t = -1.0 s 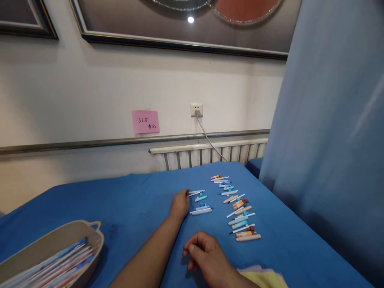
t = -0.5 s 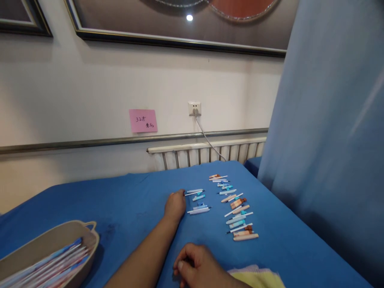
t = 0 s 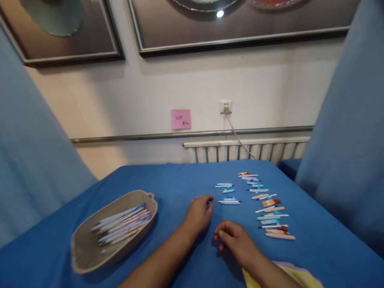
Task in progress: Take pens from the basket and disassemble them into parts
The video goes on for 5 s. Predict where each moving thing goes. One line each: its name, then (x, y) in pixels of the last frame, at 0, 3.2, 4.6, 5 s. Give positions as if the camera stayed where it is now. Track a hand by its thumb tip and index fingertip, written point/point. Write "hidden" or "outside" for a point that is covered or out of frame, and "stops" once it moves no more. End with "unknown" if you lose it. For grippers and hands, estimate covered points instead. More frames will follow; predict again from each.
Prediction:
pale pink pen barrel: hidden (131, 221) (193, 240) (194, 231)
left hand: (211, 205)/(213, 200) (127, 231)/(129, 235) (119, 233)/(122, 230) (173, 206)/(172, 204)
right hand: (216, 231)/(215, 236) (184, 258)/(186, 246) (188, 231)/(192, 233) (191, 216)/(192, 217)

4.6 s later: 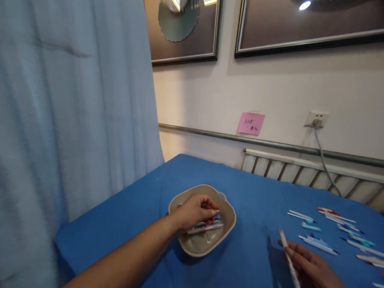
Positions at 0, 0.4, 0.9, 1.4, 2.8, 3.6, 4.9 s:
pale pink pen barrel: (289, 259) (307, 254) (305, 251) (311, 233) (315, 229) (315, 231) (311, 235)
left hand: (220, 215)/(218, 212) (277, 212)/(271, 208) (271, 214)/(268, 209) (288, 228)/(284, 220) (285, 226)/(280, 220) (299, 230)/(285, 223) (306, 238)/(294, 228)
right hand: (285, 246)/(281, 249) (304, 235)/(296, 235) (297, 232)/(287, 233) (322, 226)/(317, 231) (323, 224)/(321, 228) (321, 226)/(320, 230) (312, 229)/(316, 232)

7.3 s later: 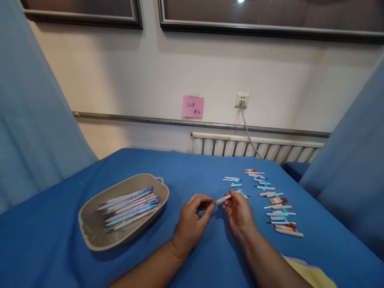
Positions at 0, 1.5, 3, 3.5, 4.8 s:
pale pink pen barrel: (223, 199) (206, 198) (211, 204) (209, 204) (206, 203)
left hand: (213, 207)/(214, 204) (211, 204)/(212, 196) (215, 208)/(220, 209) (215, 207)/(218, 209) (212, 204)/(212, 208)
right hand: (230, 190)/(231, 193) (217, 195)/(213, 202) (221, 195)/(219, 197) (220, 195)/(217, 194) (217, 198)/(217, 197)

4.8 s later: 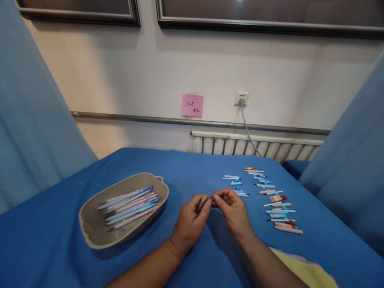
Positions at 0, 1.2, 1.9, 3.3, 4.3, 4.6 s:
left hand: (212, 203)/(211, 207) (214, 207)/(219, 207) (214, 206)/(218, 208) (214, 208)/(218, 201) (212, 205)/(214, 197) (212, 203)/(215, 198)

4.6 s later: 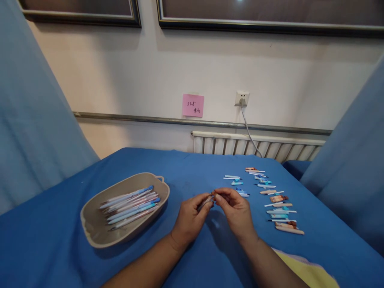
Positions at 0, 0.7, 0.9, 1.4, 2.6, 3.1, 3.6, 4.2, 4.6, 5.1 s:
pale pink pen barrel: (206, 202) (202, 216) (204, 217) (208, 213) (221, 192) (222, 213) (216, 211) (213, 209) (208, 201) (209, 195)
small brown pen cap: (213, 194) (228, 199) (231, 200) (238, 203) stops
left hand: (212, 203)/(215, 197) (210, 196)/(215, 200) (209, 196)/(213, 201) (206, 192)/(209, 194) (210, 194)/(209, 193) (208, 203)/(209, 201) (208, 205)/(208, 209) (208, 200)/(211, 200) (207, 190)/(206, 195) (208, 191)/(209, 185)
right hand: (217, 196)/(216, 192) (234, 200)/(235, 205) (235, 203)/(236, 203) (205, 212)/(204, 220) (216, 193)/(213, 196) (219, 205)/(211, 215) (212, 212)/(214, 220) (216, 210)/(216, 221) (208, 199)/(209, 213) (212, 194)/(211, 208)

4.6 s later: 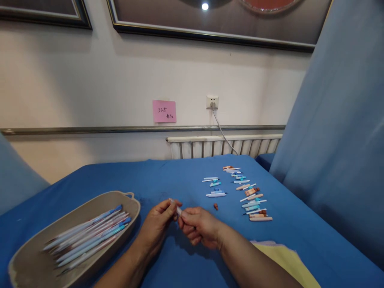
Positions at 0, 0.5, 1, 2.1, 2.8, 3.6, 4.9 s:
left hand: (178, 203)/(180, 208) (180, 203)/(184, 196) (179, 202)/(181, 198) (181, 204)/(180, 202) (180, 206)/(178, 210) (169, 198)/(168, 199) (177, 203)/(178, 210)
right hand: (180, 213)/(182, 227) (185, 206)/(186, 221) (181, 212)/(183, 226) (184, 214)/(184, 225) (180, 216)/(182, 227) (186, 218)/(184, 227) (203, 214)/(201, 213)

